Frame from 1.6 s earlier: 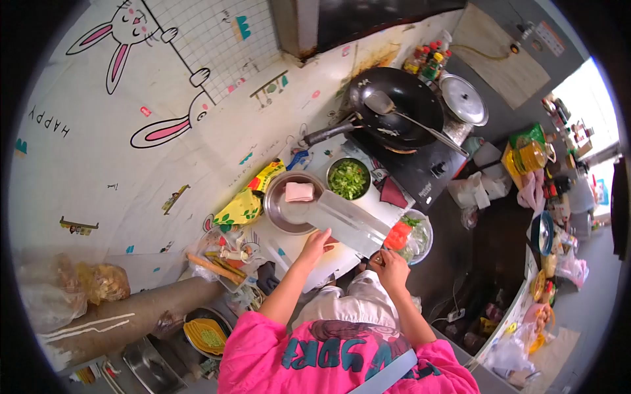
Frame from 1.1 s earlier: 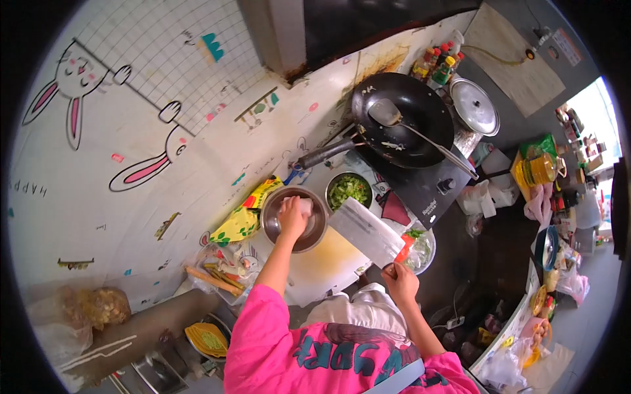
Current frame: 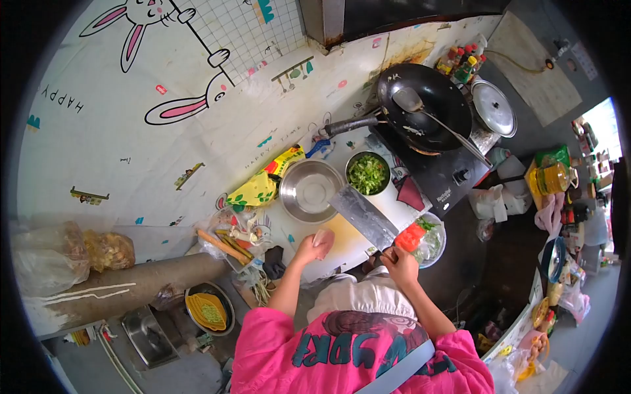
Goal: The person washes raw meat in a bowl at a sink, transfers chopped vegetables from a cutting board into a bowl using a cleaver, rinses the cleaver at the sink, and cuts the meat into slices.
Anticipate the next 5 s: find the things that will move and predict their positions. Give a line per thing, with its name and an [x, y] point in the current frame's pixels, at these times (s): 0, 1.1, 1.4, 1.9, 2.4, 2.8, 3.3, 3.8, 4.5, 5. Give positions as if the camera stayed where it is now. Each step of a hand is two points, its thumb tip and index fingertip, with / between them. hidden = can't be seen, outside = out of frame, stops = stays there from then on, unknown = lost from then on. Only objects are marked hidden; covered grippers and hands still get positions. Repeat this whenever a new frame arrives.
steel cleaver: [366, 220] [350, 219] [331, 225] [327, 224] [348, 229] [356, 230] [359, 228] [346, 243] stops
stainless steel bowl: [312, 191] [277, 223] [247, 238] [221, 241] stops
left hand: [327, 246]/[325, 243] [267, 251]/[269, 252] [248, 267]/[247, 264] [228, 265]/[228, 267] [312, 252]/[302, 247] [324, 245]/[319, 239] [329, 242]/[323, 234] [328, 241]/[325, 239] stops
right hand: [383, 258]/[393, 258] [371, 258]/[378, 255] [358, 259]/[367, 256] [353, 257]/[360, 253] [368, 257]/[376, 255] [375, 259]/[379, 253] [375, 254]/[376, 242] [373, 269]/[371, 258] [372, 270]/[370, 263] [369, 267]/[371, 264]

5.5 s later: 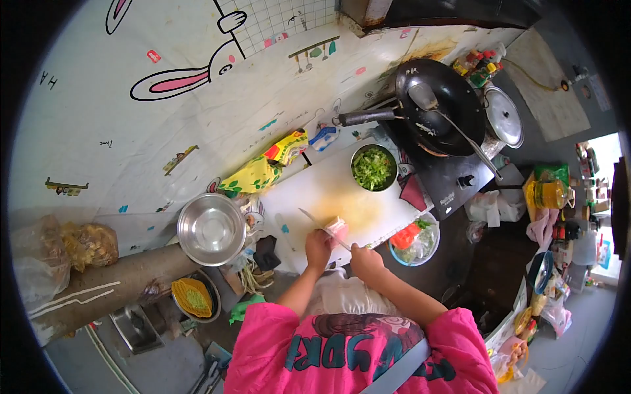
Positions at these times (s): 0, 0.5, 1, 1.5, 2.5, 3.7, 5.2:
steel cleaver: [327, 230] [309, 215] [346, 243] [331, 231] [339, 234] [339, 236] [322, 219]
piece of raw pork: [335, 230] [333, 226] [335, 232] [333, 228] [332, 227] [331, 228] [322, 238]
left hand: [328, 239]/[330, 231] [328, 234]/[326, 230] [327, 231]/[328, 234] [318, 224]/[327, 227] [328, 232]/[322, 228] [328, 232]/[324, 230] [319, 239]/[313, 234]
right hand: [356, 257]/[357, 252] [335, 239]/[338, 235] [372, 264]/[373, 260] [358, 254]/[360, 251] [364, 255]/[365, 253] [364, 254]/[364, 251] [348, 239]/[350, 239]

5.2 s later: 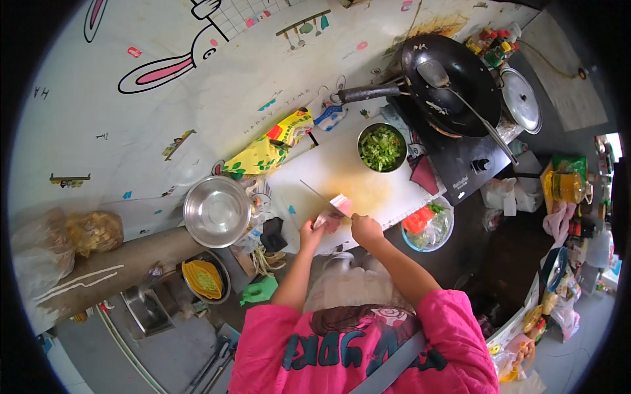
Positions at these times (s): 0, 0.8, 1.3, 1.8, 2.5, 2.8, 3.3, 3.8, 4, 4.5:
steel cleaver: [327, 200] [362, 214] [374, 211] [373, 208] [369, 210] [370, 211] [368, 209] [356, 224] [357, 227] [350, 219]
piece of raw pork: [328, 220] [329, 210] [324, 221] [324, 221] [339, 212] [344, 213] [341, 217] [339, 214] stops
pale pink chunk of raw pork: [342, 204] [341, 205] [329, 172] [320, 162] stops
left hand: [325, 221]/[319, 216] [326, 211]/[325, 192] [328, 176]/[324, 168] [318, 202]/[310, 187] [340, 216]/[333, 207] [347, 220]/[340, 207] [343, 224]/[337, 210] [344, 215]/[339, 211] [346, 215]/[347, 210] [342, 219]/[344, 210]
right hand: [354, 222]/[357, 222] [380, 243]/[381, 235] [388, 240]/[390, 234] [389, 238]/[391, 231] [383, 239]/[386, 233] [384, 240]/[386, 234] [384, 240]/[386, 235] [378, 255]/[378, 244] [378, 256]/[378, 247] [374, 248]/[374, 244]

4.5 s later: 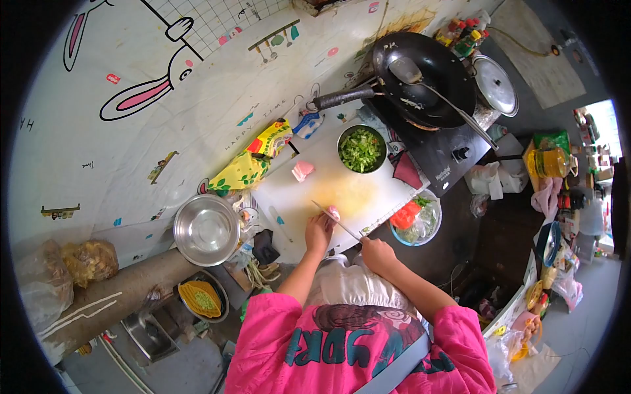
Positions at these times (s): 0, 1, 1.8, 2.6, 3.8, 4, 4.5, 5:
steel cleaver: [338, 223] [326, 213] [322, 212] [320, 209] [338, 230] [336, 228] [326, 219] [332, 224]
right hand: [365, 248]/[365, 244] [354, 234]/[353, 232] [353, 232]/[351, 229] [351, 229]/[350, 227] [366, 253]/[367, 249] [365, 251]/[367, 250] [357, 242]/[360, 242] [360, 244]/[362, 245]

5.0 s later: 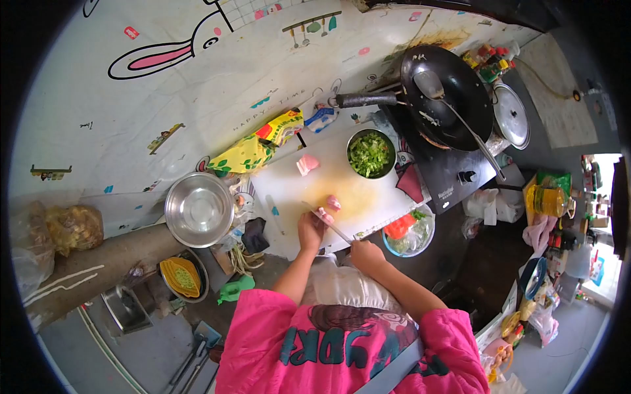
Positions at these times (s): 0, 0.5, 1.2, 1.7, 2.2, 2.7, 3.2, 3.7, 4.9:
steel cleaver: [328, 224] [318, 213] [330, 222] [312, 205] [337, 223] [332, 232] [326, 229] [315, 217] [311, 214]
right hand: [354, 249]/[355, 250] [348, 239]/[349, 238] [355, 247]/[356, 247] [337, 228]/[340, 228] [356, 250]/[358, 245] [354, 258]/[356, 255] [352, 255]/[354, 256] [344, 244]/[345, 243] [340, 237]/[341, 236]

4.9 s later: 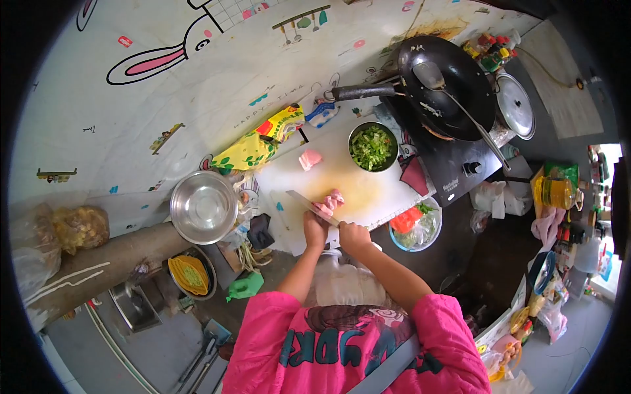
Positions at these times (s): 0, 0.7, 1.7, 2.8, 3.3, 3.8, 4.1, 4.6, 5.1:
steel cleaver: [314, 209] [311, 205] [350, 212] [364, 218] [362, 219] [366, 213] [373, 220] [362, 223] [357, 216]
piece of raw pork: [319, 215] [319, 219] [307, 210] stops
bunch of raw pork slices: [334, 199] [334, 199] [334, 199] [318, 185] stops
left hand: [327, 212]/[322, 209] [323, 220]/[317, 214] [309, 214]/[302, 203] [316, 193]/[309, 177] [315, 199]/[318, 194] [344, 207]/[344, 202] [341, 208]/[343, 199] [346, 205]/[348, 205] [349, 196]/[353, 203]
right hand: [343, 231]/[345, 230] [338, 227]/[341, 227] [366, 242]/[367, 235] [375, 247]/[377, 243] [368, 250]/[372, 249] [373, 243]/[376, 240] [380, 250]/[382, 245] [375, 253]/[376, 247] [373, 249]/[375, 248]

